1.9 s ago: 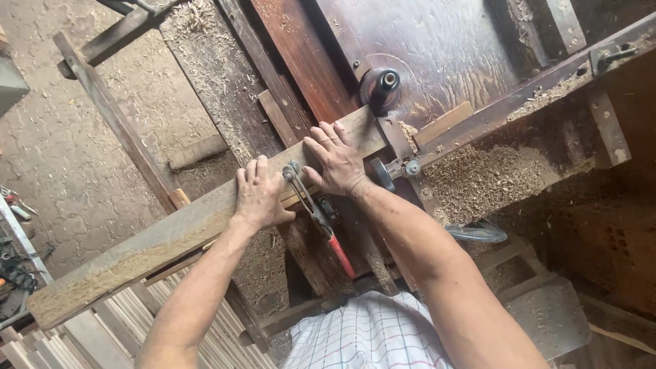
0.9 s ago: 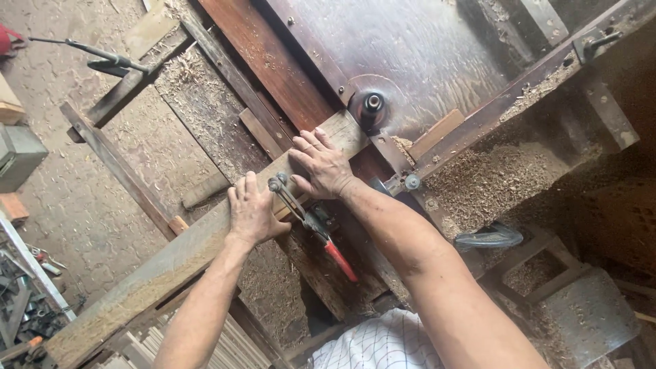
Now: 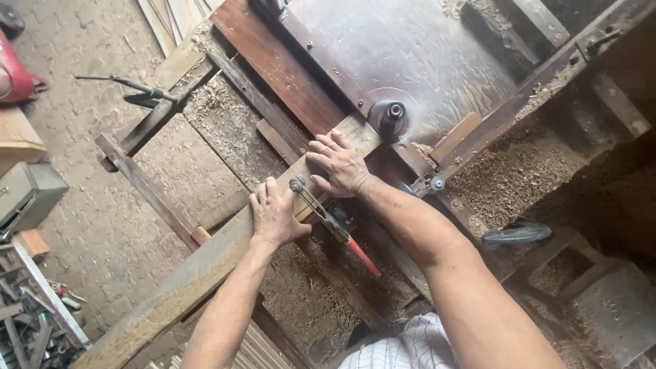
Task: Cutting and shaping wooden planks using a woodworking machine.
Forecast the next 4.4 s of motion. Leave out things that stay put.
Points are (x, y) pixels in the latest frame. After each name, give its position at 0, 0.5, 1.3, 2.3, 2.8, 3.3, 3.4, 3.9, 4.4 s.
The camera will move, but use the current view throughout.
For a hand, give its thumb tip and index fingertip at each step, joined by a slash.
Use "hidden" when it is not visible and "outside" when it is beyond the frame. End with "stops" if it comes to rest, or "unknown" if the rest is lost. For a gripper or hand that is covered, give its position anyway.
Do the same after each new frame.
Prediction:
long pale wooden plank: (226, 249) (224, 245) (198, 208) (229, 272) outside outside outside outside (525, 368)
toggle clamp with red handle: (335, 225) (332, 216) (319, 173) (368, 239) (405, 296) stops
wooden sliding carriage jig: (244, 264) (243, 255) (232, 208) (294, 251) (346, 362) stops
left hand: (309, 229)/(296, 188) (306, 222)/(292, 178) (285, 183)/(269, 145) (222, 287)/(218, 297) outside outside outside outside outside
right hand: (316, 179)/(311, 153) (310, 174)/(305, 146) (325, 198)/(328, 186) (393, 292)/(386, 266) outside outside outside outside outside

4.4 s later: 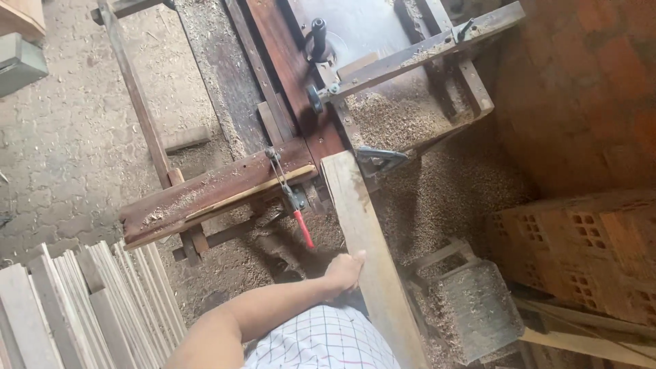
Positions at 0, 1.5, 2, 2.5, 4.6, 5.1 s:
long pale wooden plank: (379, 275) (348, 207) (348, 196) (339, 186) (338, 192) (326, 168)
left hand: (363, 253)/(357, 280) (299, 86)/(286, 97) (296, 77)/(284, 87) (288, 60)/(276, 68) (300, 105)/(284, 117) (287, 78)/(274, 87)

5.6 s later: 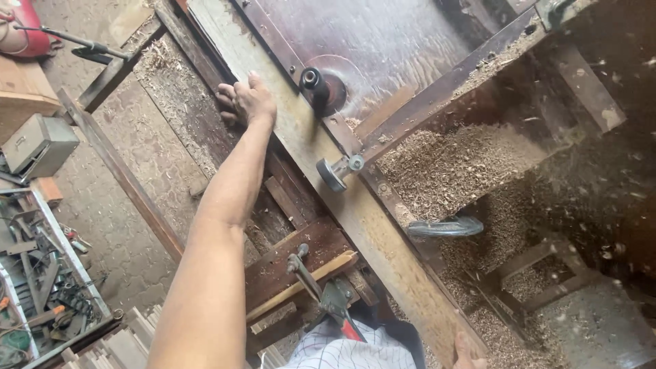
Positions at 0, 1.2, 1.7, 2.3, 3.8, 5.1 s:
long pale wooden plank: (316, 159) (298, 124) (279, 111) (273, 86) (271, 83) (266, 77)
left hand: (251, 71)/(240, 83) (304, 131)/(282, 143) (287, 120)/(274, 130) (244, 62)/(238, 74) (260, 81)/(257, 93) (220, 38)/(208, 46)
right hand: (461, 331)/(459, 326) (414, 295)/(414, 313) (394, 275)/(393, 298) (354, 220)/(353, 241) (313, 195)/(317, 194) (249, 173)/(267, 152)

